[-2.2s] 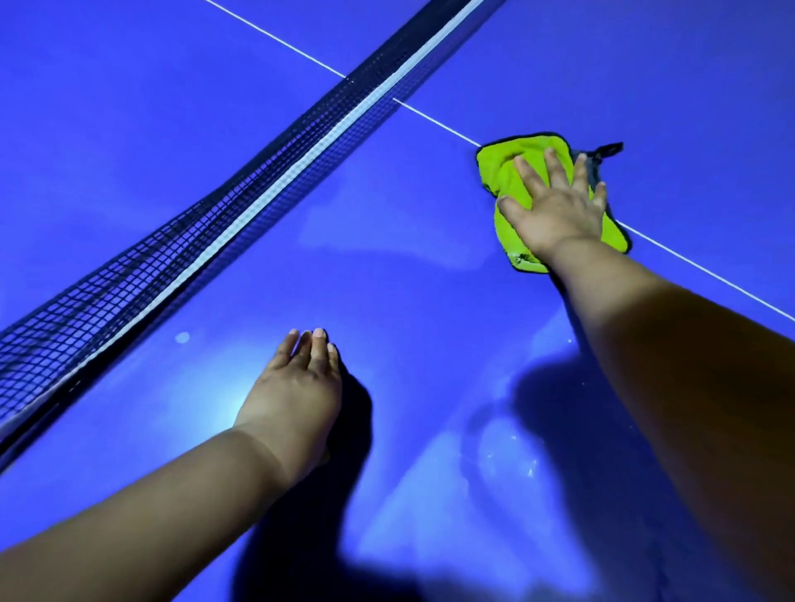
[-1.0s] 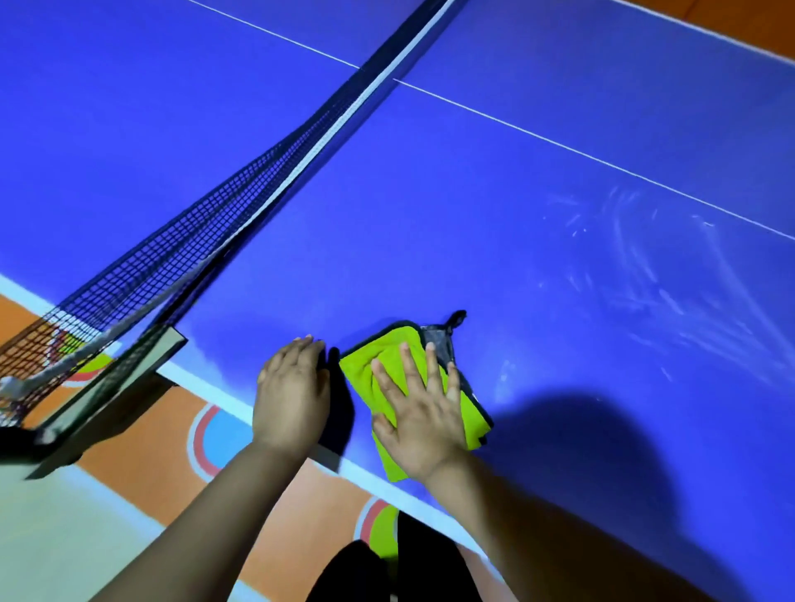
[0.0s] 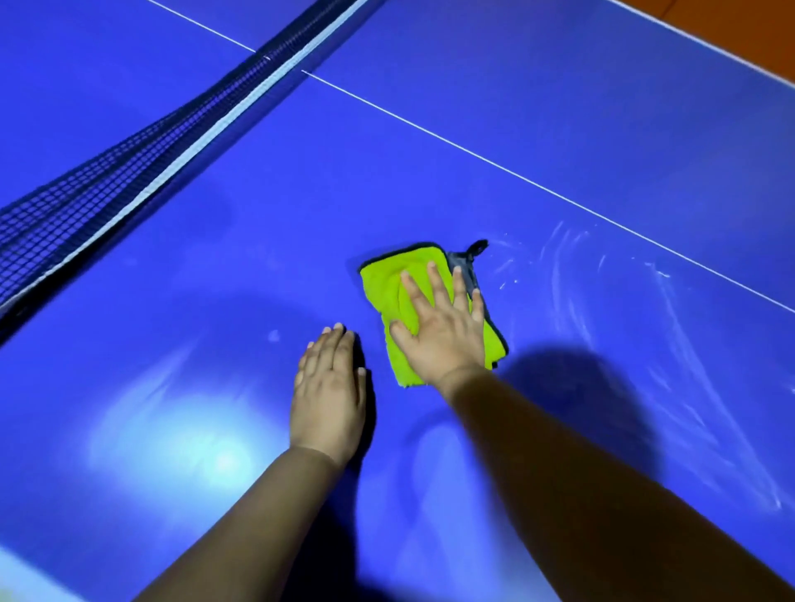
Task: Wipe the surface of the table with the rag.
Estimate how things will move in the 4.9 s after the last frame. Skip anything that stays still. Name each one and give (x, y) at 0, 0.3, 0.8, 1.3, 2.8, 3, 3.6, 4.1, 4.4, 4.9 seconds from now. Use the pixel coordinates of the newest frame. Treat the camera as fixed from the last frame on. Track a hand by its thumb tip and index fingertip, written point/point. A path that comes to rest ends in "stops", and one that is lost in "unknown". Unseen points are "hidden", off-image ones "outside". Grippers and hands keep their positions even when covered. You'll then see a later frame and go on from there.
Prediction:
lime green cleaning rag: (430, 314) (475, 216) (517, 194) (496, 325) (498, 510) (534, 393) (563, 224) (624, 273) (614, 349) (576, 552)
left hand: (355, 368)/(346, 338) (362, 357)/(349, 334) (363, 352)/(349, 330) (357, 362)/(349, 336) (407, 418)/(410, 393) (459, 385)/(453, 356) (488, 376)/(456, 353) (489, 376)/(458, 350) (483, 380)/(457, 355) (494, 427)/(487, 394)
right hand: (395, 322)/(407, 271) (439, 218)/(456, 184) (496, 195)/(503, 168) (465, 334)/(477, 289) (450, 506)/(467, 438) (496, 382)/(512, 333) (538, 216)/(547, 184) (596, 270)/(611, 239) (583, 345)/(600, 305) (540, 560)/(552, 487)

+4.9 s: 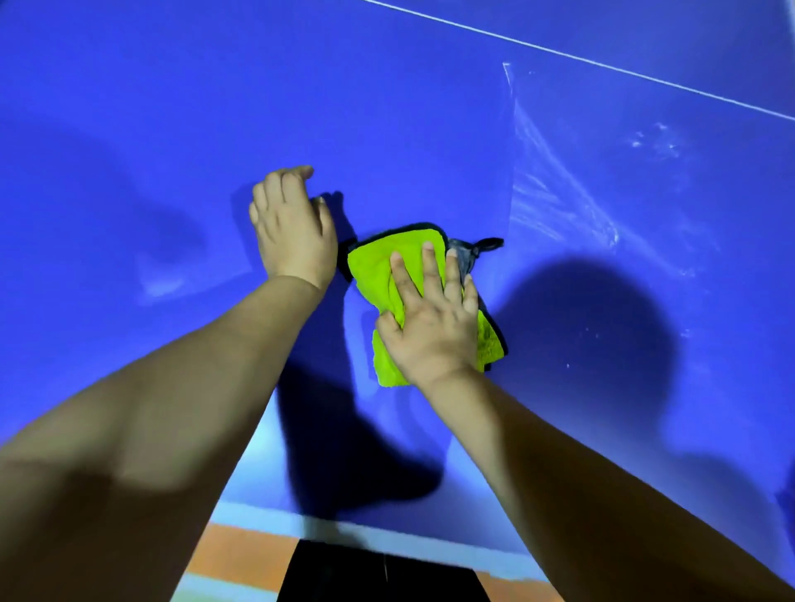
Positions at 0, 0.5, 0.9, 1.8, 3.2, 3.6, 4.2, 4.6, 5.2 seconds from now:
lime green cleaning rag: (424, 308) (409, 497) (469, 377) (488, 72) (531, 383) (570, 514) (597, 274) (577, 141) (623, 85)
left hand: (309, 206)/(300, 180) (282, 370)/(278, 340) (356, 314)/(344, 291) (426, 179)/(394, 177) (425, 222)/(398, 195) (459, 320)/(428, 289) (528, 193)/(497, 174) (545, 168)/(501, 166) (541, 171)/(499, 164)
right hand: (388, 320)/(397, 263) (375, 524)/(375, 447) (425, 384)/(448, 316) (462, 62)/(474, 24) (493, 403)/(500, 338) (547, 559)/(520, 468) (574, 284)/(554, 231) (556, 142)/(553, 95) (607, 85)/(610, 50)

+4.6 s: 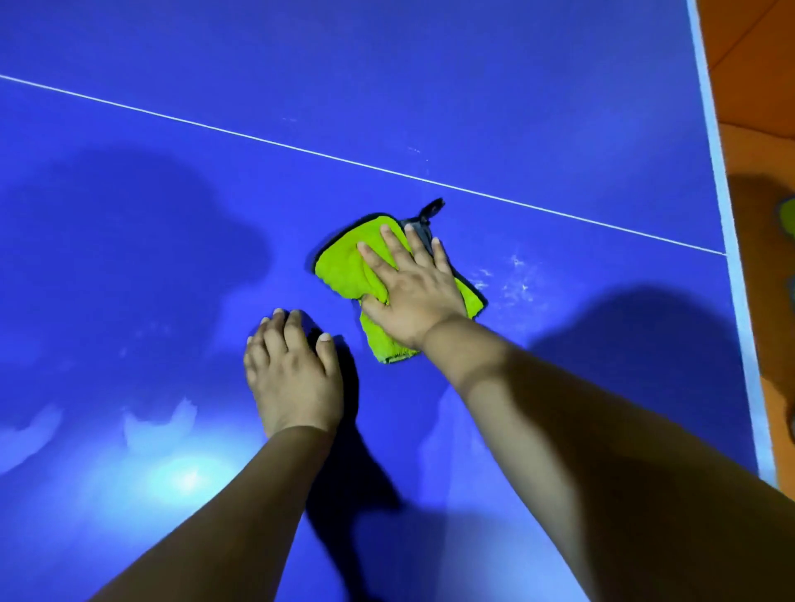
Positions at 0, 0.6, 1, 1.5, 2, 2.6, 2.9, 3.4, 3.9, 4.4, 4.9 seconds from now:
lime green cleaning rag: (395, 285) (470, 212) (491, 326) (450, 591) outside (520, 546) (521, 365) (529, 218) (597, 339) (590, 585) (613, 404)
left hand: (320, 335)/(293, 319) (325, 334)/(291, 316) (324, 336)/(296, 320) (323, 435)/(313, 396) outside/(331, 544) (419, 419)/(404, 377) (448, 354)/(421, 328) (449, 349)/(419, 325) (454, 348)/(419, 328) (449, 356)/(421, 337) (454, 355)/(421, 336)
right hand: (365, 289)/(364, 235) (447, 215)/(454, 174) (456, 336)/(468, 281) (394, 601)/(429, 503) outside (476, 531)/(503, 449) (485, 366)/(504, 308) (510, 219)/(519, 177) (557, 338)/(584, 292) (540, 581)/(588, 518) (570, 395)/(604, 349)

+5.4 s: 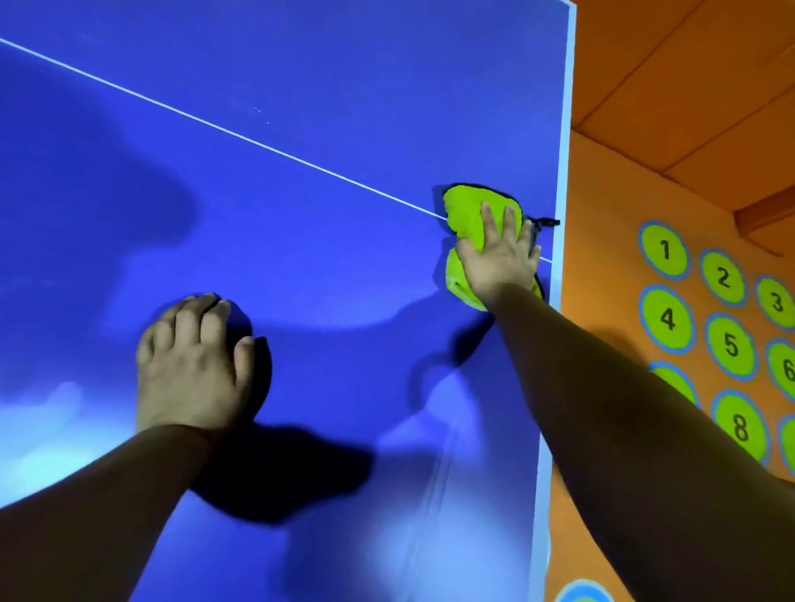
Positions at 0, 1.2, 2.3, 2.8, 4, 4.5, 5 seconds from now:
lime green cleaning rag: (491, 246) outside (258, 535) (254, 530) outside outside (198, 77)
left hand: (241, 338)/(216, 307) (181, 463)/(194, 404) outside (91, 521)/(129, 479) outside outside (16, 72)/outside
right hand: (461, 242)/(488, 209) outside/(219, 583) (349, 559)/(348, 511) (287, 539)/(322, 465) outside outside (171, 43)/(202, 19)

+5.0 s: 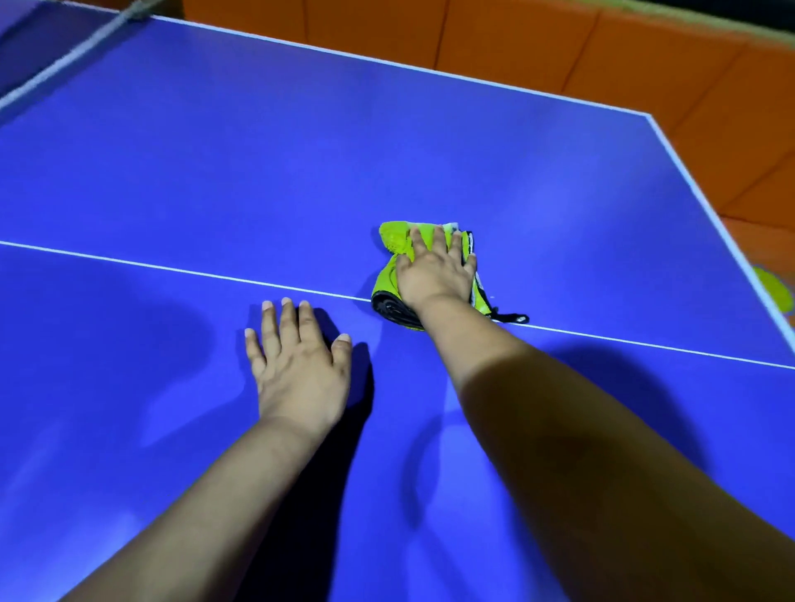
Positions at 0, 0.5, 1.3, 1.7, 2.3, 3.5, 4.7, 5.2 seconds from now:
lime green cleaning rag: (429, 274) (650, 324) outside (726, 437) (351, 348) (672, 456) (536, 533) (184, 499)
left hand: (347, 328)/(307, 292) (586, 368)/(545, 323) (678, 431)/(638, 371) (458, 449)/(412, 374) (124, 584)/(9, 490) outside/(567, 540) outside outside
right hand: (413, 255)/(425, 227) (627, 302)/(639, 277) outside (675, 408)/(709, 383) (304, 335)/(335, 296) (646, 445)/(650, 397) (480, 509)/(522, 455) (121, 510)/(156, 429)

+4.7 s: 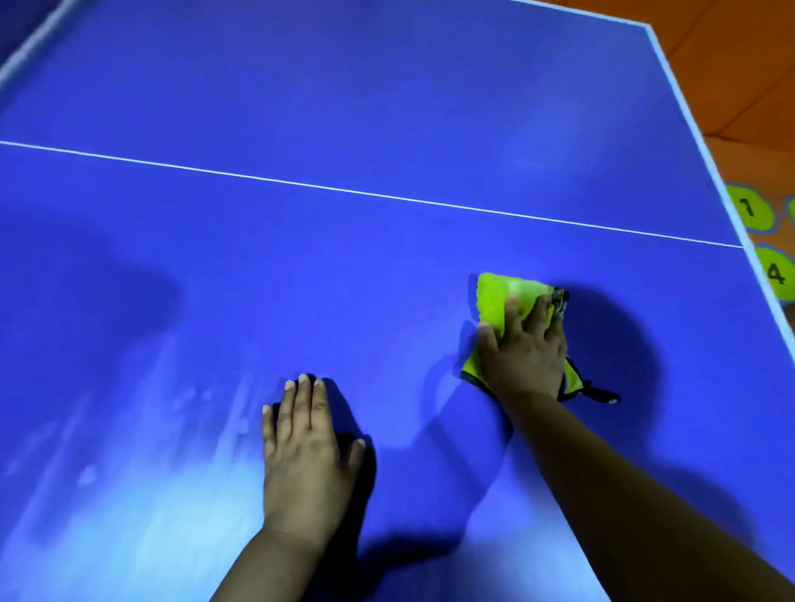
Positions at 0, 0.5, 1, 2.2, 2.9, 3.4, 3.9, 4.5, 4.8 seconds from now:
lime green cleaning rag: (520, 338) (288, 320) (339, 390) outside (445, 419) (272, 491) (507, 509) (786, 497) (774, 532)
left hand: (360, 444)/(317, 394) (271, 501)/(213, 426) (312, 490)/(232, 412) (711, 543)/(664, 431) (343, 595)/(274, 480) outside/(175, 545) outside/(440, 532) outside/(636, 545) outside/(615, 533)
right hand: (484, 325)/(513, 294) (249, 326)/(260, 277) (314, 404)/(308, 349) (789, 444)/outside (393, 415)/(416, 363) (234, 520)/(225, 452) (498, 538)/(490, 474) (771, 494)/(758, 454) (742, 516)/(771, 477)

